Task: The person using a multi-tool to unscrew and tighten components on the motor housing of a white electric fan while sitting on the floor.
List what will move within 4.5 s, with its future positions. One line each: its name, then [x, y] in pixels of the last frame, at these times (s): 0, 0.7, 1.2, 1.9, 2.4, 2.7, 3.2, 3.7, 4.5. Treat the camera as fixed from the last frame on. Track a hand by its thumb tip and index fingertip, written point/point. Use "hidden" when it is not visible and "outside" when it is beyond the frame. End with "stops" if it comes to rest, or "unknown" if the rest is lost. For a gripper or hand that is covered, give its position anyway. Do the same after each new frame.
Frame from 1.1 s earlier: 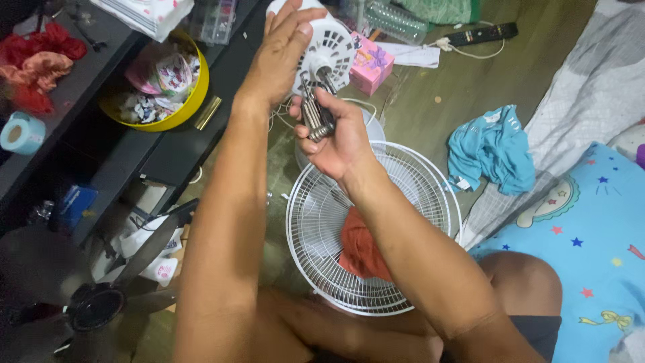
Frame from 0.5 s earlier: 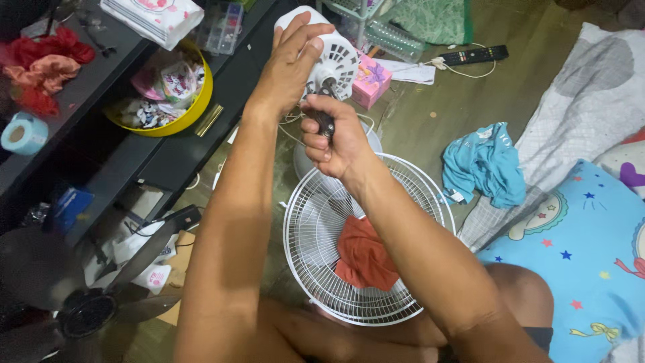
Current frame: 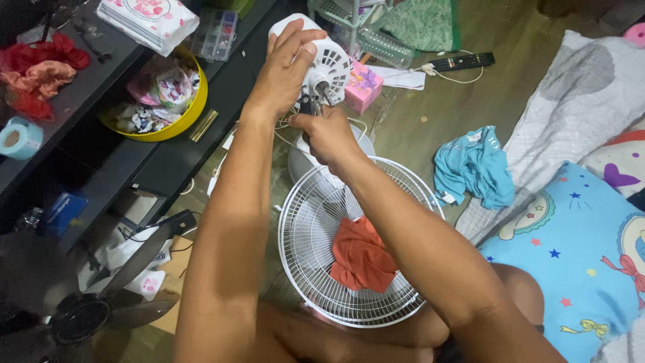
black and silver folding multi-tool: [310, 106] [303, 114] [343, 149] [329, 130] [322, 129] [327, 109] [329, 112] [383, 147] [403, 279]
left hand: [312, 47]/[323, 37] [309, 49]/[320, 38] [313, 53]/[317, 44] [313, 47]/[318, 35] [314, 44]/[319, 35] [313, 44]/[320, 37] [315, 42]/[322, 36] [305, 69]/[292, 35] [375, 242]/[384, 238]
right hand: [293, 119]/[305, 127] [301, 135]/[318, 114] [342, 133]/[325, 141] [331, 109]/[314, 124] [322, 113]/[314, 124] [318, 118]/[325, 118] [337, 118]/[347, 97] [371, 156]/[381, 128] [418, 245]/[385, 255]

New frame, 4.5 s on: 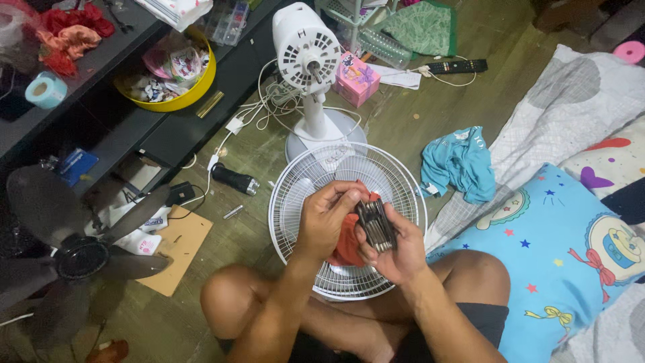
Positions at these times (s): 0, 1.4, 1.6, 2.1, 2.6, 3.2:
black and silver folding multi-tool: [376, 225] [219, 227] [217, 224] [222, 240] stops
orange-red cloth: [348, 242] [348, 242] [348, 242] [348, 232] [359, 225] [405, 226]
left hand: [355, 193]/[363, 191] [224, 228]/[219, 224] [226, 228]/[213, 221] [346, 244]/[336, 223] [345, 208]/[358, 213] [275, 220]/[263, 215]
right hand: [393, 205]/[364, 212] [263, 241]/[267, 218] [295, 227]/[298, 212] [358, 236]/[363, 234] [364, 228]/[359, 209] [418, 203]/[425, 196]

